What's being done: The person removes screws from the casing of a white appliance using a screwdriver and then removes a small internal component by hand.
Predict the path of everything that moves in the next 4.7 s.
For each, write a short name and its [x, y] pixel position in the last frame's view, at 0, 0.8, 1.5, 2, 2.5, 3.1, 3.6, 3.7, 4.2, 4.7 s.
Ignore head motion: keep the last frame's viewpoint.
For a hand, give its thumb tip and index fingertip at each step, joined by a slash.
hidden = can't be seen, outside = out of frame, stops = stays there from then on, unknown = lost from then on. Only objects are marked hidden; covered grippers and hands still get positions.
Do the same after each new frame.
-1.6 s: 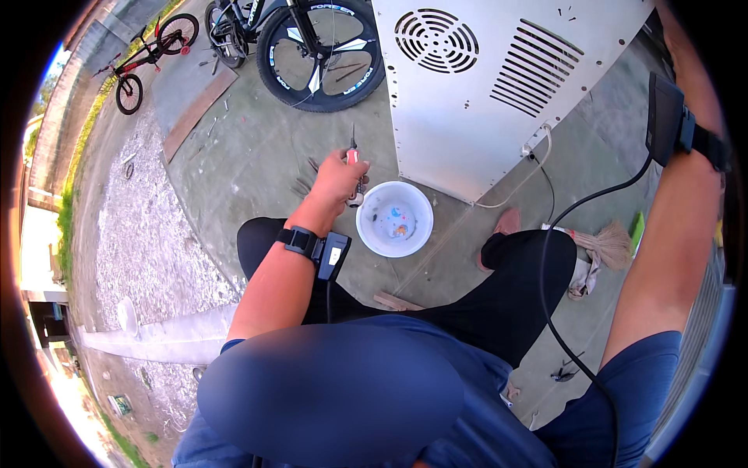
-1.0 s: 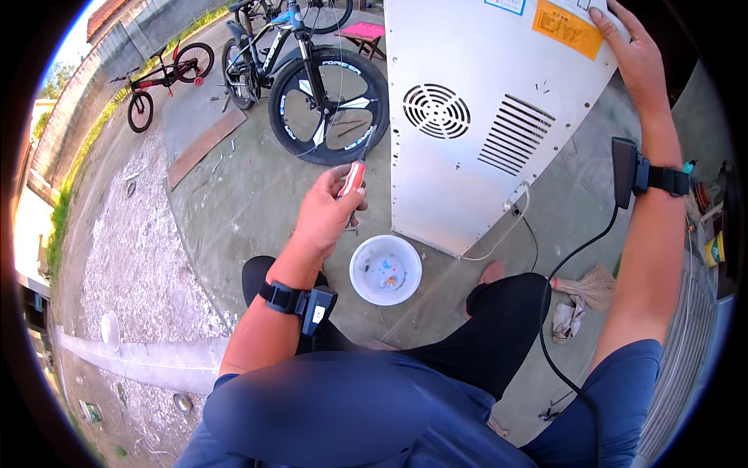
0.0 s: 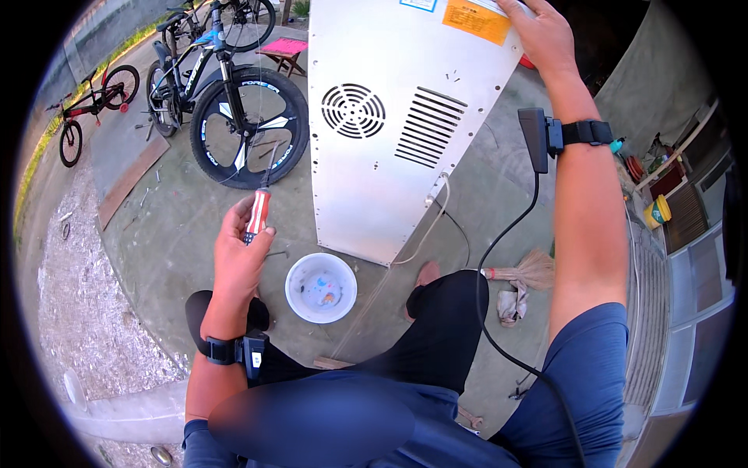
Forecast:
screwdriver with stars-and-stripes handle: [259, 208] [412, 125] [500, 39] [513, 31] [511, 47] [521, 41] [524, 38] [532, 38] [527, 42] [530, 45]
left hand: [271, 227]/[255, 195] [392, 167]/[394, 124] [483, 62]/[489, 26] [493, 60]/[502, 29] [482, 87]/[504, 69] [472, 79]/[493, 83] [485, 70]/[517, 59] [494, 75]/[527, 61] [509, 95]/[515, 56] [504, 101]/[523, 49]
right hand: outside [520, 32]/outside [511, 39]/outside [511, 38]/outside [510, 34]/outside [513, 36]/outside [508, 31]/outside stops

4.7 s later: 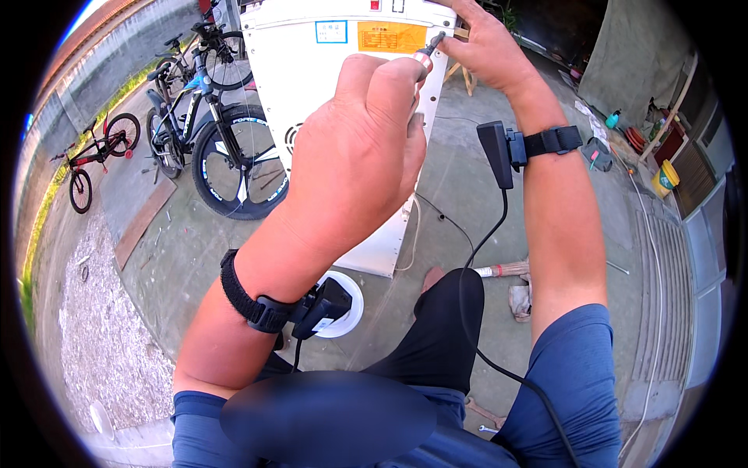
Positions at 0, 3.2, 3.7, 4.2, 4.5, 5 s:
screwdriver with stars-and-stripes handle: [424, 61] hidden hidden hidden hidden [130, 213]
white appliance with vented casing: [386, 234] [267, 181] [256, 179] [270, 204] [273, 217] [291, 212]
right hand: [441, 37]/outside [394, 279]/[385, 272] [407, 251]/[401, 248] [431, 206]/[424, 213] [443, 196]/[446, 202] [483, 150]/[491, 163]

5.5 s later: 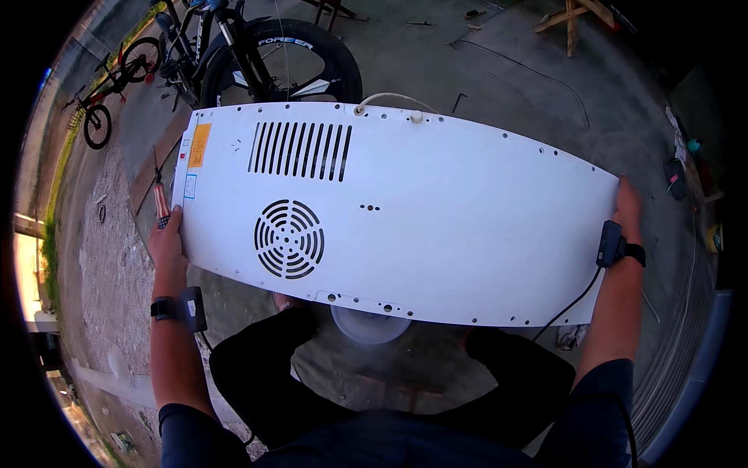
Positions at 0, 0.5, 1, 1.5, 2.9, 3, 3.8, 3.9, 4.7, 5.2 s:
screwdriver with stars-and-stripes handle: [160, 199] [174, 204] [173, 217] [179, 217] [168, 230] [166, 231] [181, 223] [183, 230] [106, 219] [96, 245]
white appliance with vented casing: [392, 213] [400, 220] [393, 237] [395, 230] [388, 209] [384, 209] [396, 221] [397, 218] [404, 208] [404, 208]
left hand: [177, 207]/[179, 213] [189, 210]/[191, 217] [186, 228]/[185, 238] [191, 228]/[189, 239] [174, 239]/[176, 240] [172, 243]/[173, 244] [186, 235]/[182, 237] [187, 241]/[184, 241] [105, 239]/[119, 232] [96, 266]/[109, 251]
right hand: [622, 171]/[617, 186] [630, 167]/[629, 182] [622, 157]/[623, 174] [599, 160]/[620, 156] [621, 258]/[627, 256] [616, 255]/[623, 253] [631, 282]/[621, 287] [634, 275]/[629, 281] [543, 287]/[558, 235] [488, 281]/[490, 238]

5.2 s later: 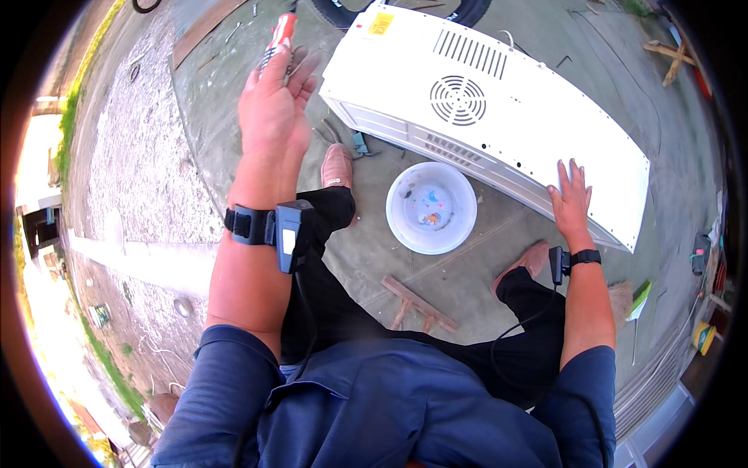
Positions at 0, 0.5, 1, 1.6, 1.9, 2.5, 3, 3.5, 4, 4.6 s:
screwdriver with stars-and-stripes handle: [282, 33] [331, 41] [490, 196] [472, 98] [505, 117] [512, 117] [513, 119] [528, 136] stops
left hand: [277, 50]/[287, 45] [345, 61]/[336, 58] [494, 218]/[476, 188] [487, 110]/[473, 80] [515, 131]/[509, 100] [521, 130]/[515, 98] [522, 132]/[517, 99] [526, 152]/[531, 118] [518, 152]/[528, 126] [523, 148]/[526, 126]
right hand: [551, 188]/[560, 162] [547, 176]/[559, 146] [486, 221]/[488, 180] [548, 174]/[549, 148] [552, 171]/[552, 144] [559, 170]/[560, 143] [559, 167]/[560, 141] [545, 155]/[547, 128] [522, 147]/[538, 126] [528, 146]/[545, 129]

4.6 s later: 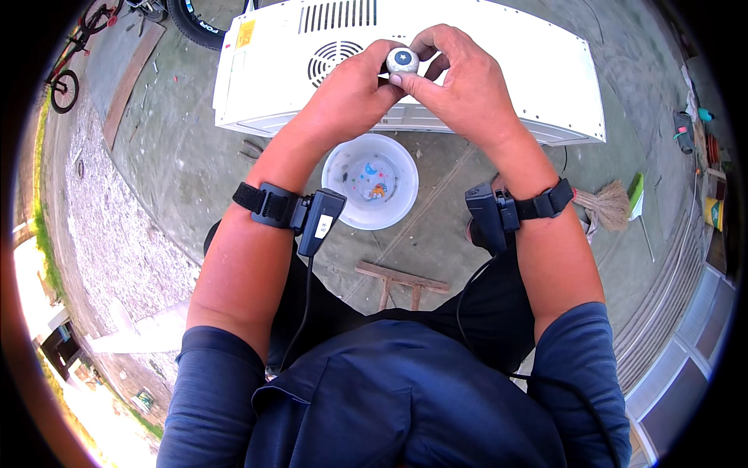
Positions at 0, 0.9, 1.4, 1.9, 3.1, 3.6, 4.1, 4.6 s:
screwdriver with stars-and-stripes handle: [402, 63] [410, 60] [416, 57] [410, 55] [408, 57] [412, 54] [397, 60] [395, 59]
left hand: [404, 84]/[401, 59] [416, 83]/[402, 59] [419, 83]/[408, 55] [419, 83]/[404, 54] [414, 83]/[405, 54] [419, 82]/[400, 62] [414, 83]/[399, 60] [409, 83]/[397, 59]
right hand: [403, 78]/[416, 51] [409, 72]/[403, 45] [407, 71]/[408, 45] [405, 70]/[405, 42] [406, 66]/[404, 41] [410, 67]/[408, 41] [402, 73]/[396, 42] [404, 70]/[396, 43]

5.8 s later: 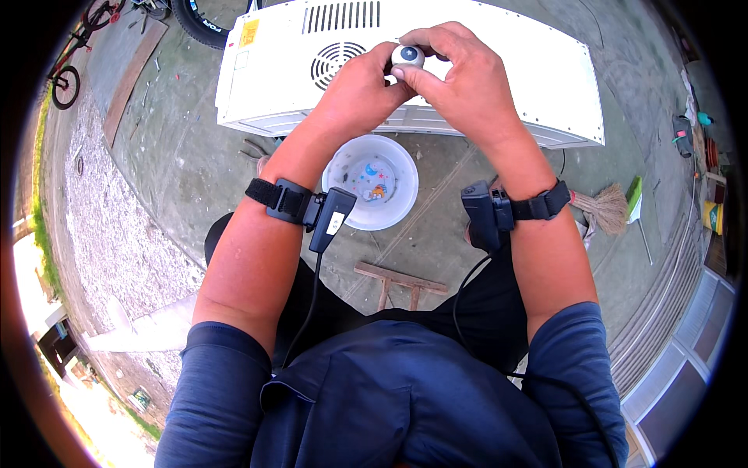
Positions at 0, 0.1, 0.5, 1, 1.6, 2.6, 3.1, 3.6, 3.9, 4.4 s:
screwdriver with stars-and-stripes handle: [407, 58] [407, 62] [410, 58] [412, 60] [400, 60] [356, 73] [322, 65] [403, 100] [453, 96] [489, 73]
small metal screw: hidden hidden hidden hidden hidden [397, 123] [396, 172] hidden hidden hidden
left hand: [408, 83]/[406, 56] [407, 83]/[405, 55] [407, 82]/[406, 54] [412, 82]/[407, 55] [406, 80]/[404, 59] [369, 56]/[362, 66] [322, 35]/[315, 52] [412, 123]/[388, 111] [423, 136]/[404, 104] [398, 193]/[410, 158]
right hand: [410, 73]/[405, 44] [409, 72]/[403, 43] [423, 70]/[406, 38] [409, 76]/[403, 39] [420, 69]/[403, 39] [395, 131]/[399, 125] [394, 178]/[392, 168] [400, 120]/[411, 88] [453, 96]/[469, 73] [488, 66]/[507, 47]

